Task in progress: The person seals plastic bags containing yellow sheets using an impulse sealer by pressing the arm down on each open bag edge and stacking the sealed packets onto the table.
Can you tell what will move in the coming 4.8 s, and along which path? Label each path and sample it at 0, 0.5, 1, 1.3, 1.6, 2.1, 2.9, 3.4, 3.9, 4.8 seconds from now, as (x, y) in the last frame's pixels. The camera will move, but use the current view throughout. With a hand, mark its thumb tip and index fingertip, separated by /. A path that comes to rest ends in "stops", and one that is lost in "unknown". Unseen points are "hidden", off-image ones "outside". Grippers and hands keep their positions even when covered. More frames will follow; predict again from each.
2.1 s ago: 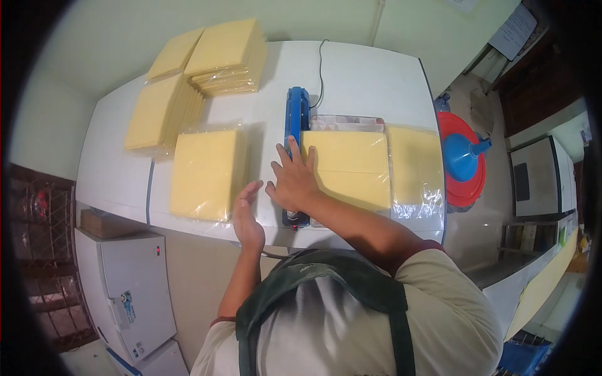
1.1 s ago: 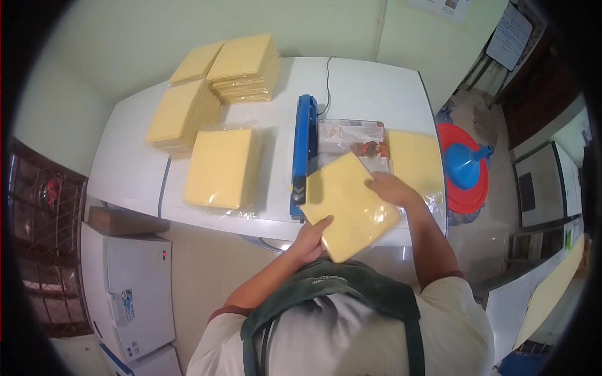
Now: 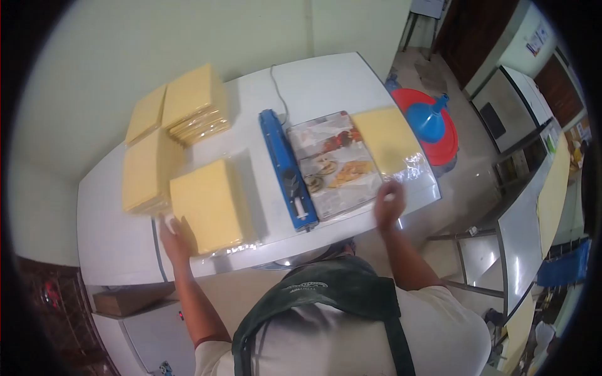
plastic packet of yellow sheets: (388, 141) (391, 140) (420, 125) (354, 169) (338, 173) (328, 175) (327, 164) stops
left hand: (170, 220)/(162, 214) (248, 180)/(238, 169) (270, 171)/(274, 164) (261, 167)/(270, 158) (260, 159)/(267, 160) (276, 155)/(278, 162) (212, 125)/(216, 111) (311, 166)/(287, 149) (297, 189)/(282, 167) (254, 211)/(250, 198)
right hand: (383, 186)/(384, 182) (391, 180)/(390, 175) (432, 91)/(430, 91) (321, 124)/(312, 122) (323, 160)/(344, 132) (328, 169)/(340, 139) (333, 152)/(345, 123) (334, 157)/(348, 129) (264, 192)/(266, 168) (272, 200)/(268, 179)

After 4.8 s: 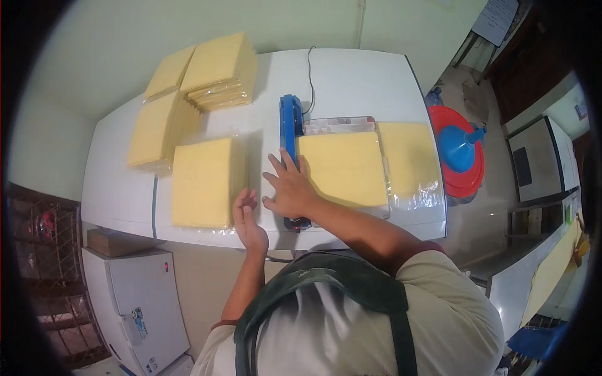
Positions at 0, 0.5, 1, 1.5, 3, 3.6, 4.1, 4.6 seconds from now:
plastic packet of yellow sheets: (342, 169) (342, 169) (333, 223) (189, 191) (201, 183) stops
plastic packet of yellow sheets: (410, 160) (410, 160) (410, 160) (410, 160) (414, 158) (349, 188) (337, 184) (334, 174)
left hand: (245, 203)/(245, 188) (324, 226)/(340, 239) (314, 237)/(318, 226) (159, 190)/(159, 171) (271, 175)/(267, 163) (271, 156)/(282, 149) (284, 154)/(280, 161) (288, 141)/(286, 143)
right hand: (267, 196)/(269, 172) (314, 131)/(313, 119) (360, 204)/(354, 200) (207, 193)/(218, 177) (423, 180)/(422, 180) (316, 139)/(312, 128) (321, 179)/(326, 145) unknown

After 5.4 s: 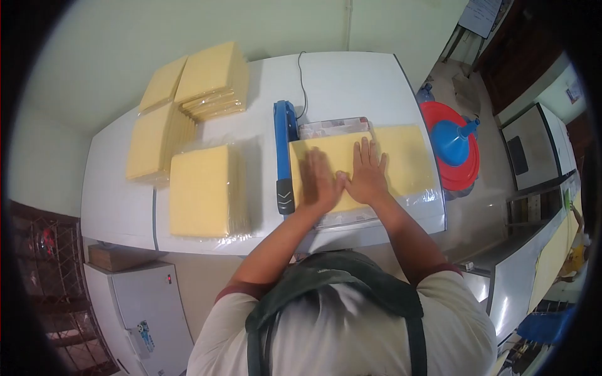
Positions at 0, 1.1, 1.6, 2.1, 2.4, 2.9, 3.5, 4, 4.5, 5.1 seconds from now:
plastic packet of yellow sheets: (334, 173) (338, 173) (338, 173) (338, 173) (335, 176) (292, 247) (199, 188) stops
plastic packet of yellow sheets: (405, 162) (405, 162) (405, 162) (405, 162) (405, 162) (405, 162) (405, 162) (405, 162) (409, 161) (442, 151)
left hand: (344, 172)/(324, 149) (260, 195)/(258, 180) (249, 218)/(250, 200) (305, 234)/(319, 241) (338, 230)/(349, 231) (266, 260)/(266, 239) (170, 200)/(166, 186) (169, 192)/(159, 181) (251, 188)/(243, 170) (274, 162)/(287, 156)
right hand: (341, 171)/(360, 140) (261, 196)/(269, 170) (263, 198)/(269, 178) (276, 190)/(265, 173) (334, 132)/(343, 135) (322, 241)/(317, 227) (224, 214)/(238, 193) (398, 209)/(408, 194) (395, 204)/(397, 200) (467, 107)/(464, 102)

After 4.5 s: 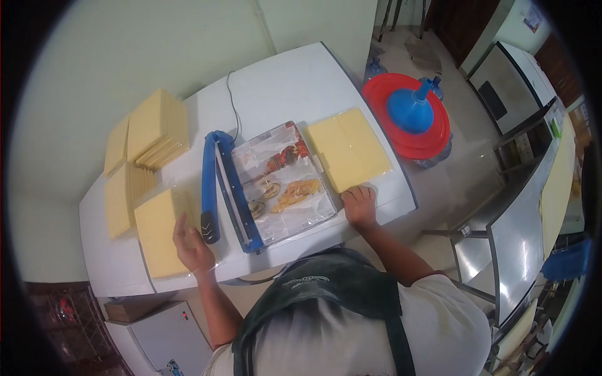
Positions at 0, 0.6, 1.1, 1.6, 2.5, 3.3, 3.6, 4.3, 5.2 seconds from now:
plastic packet of yellow sheets: (349, 149) (369, 131) (287, 179) (281, 198) (273, 188) stops
left hand: (190, 227)/(181, 213) (217, 192)/(228, 183) (201, 194)/(213, 186) (223, 184)/(228, 189) (163, 218)/(165, 190) (248, 216)/(232, 196) (240, 228)/(229, 208) (206, 241)/(213, 228) (286, 264)/(299, 265)
right hand: (345, 199)/(345, 195) (364, 76)/(356, 72) (261, 165)/(281, 137) (267, 194)/(278, 157) (279, 181)/(296, 147) (217, 194)/(221, 170) (205, 227)/(211, 200) (212, 230)/(213, 209) (253, 154)/(258, 148)

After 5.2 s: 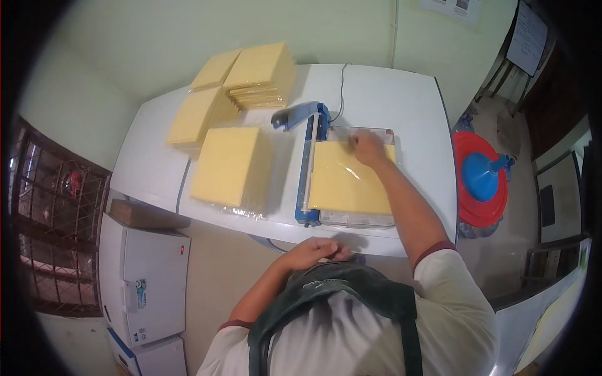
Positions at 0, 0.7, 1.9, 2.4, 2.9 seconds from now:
blue impulse sealer: (309, 162) (309, 162) (311, 157) (314, 147) (315, 146)
plastic packet of yellow sheets: (352, 177) (253, 247) (224, 158) stops
left hand: (336, 244)/(344, 252) (231, 249)/(234, 228) (291, 111)/(295, 109) (322, 107)/(309, 106) (324, 106)/(308, 106)
right hand: (349, 140)/(355, 137) (280, 251)/(280, 230) (311, 151)/(292, 145) (310, 68)/(289, 58) (302, 50)/(295, 43)

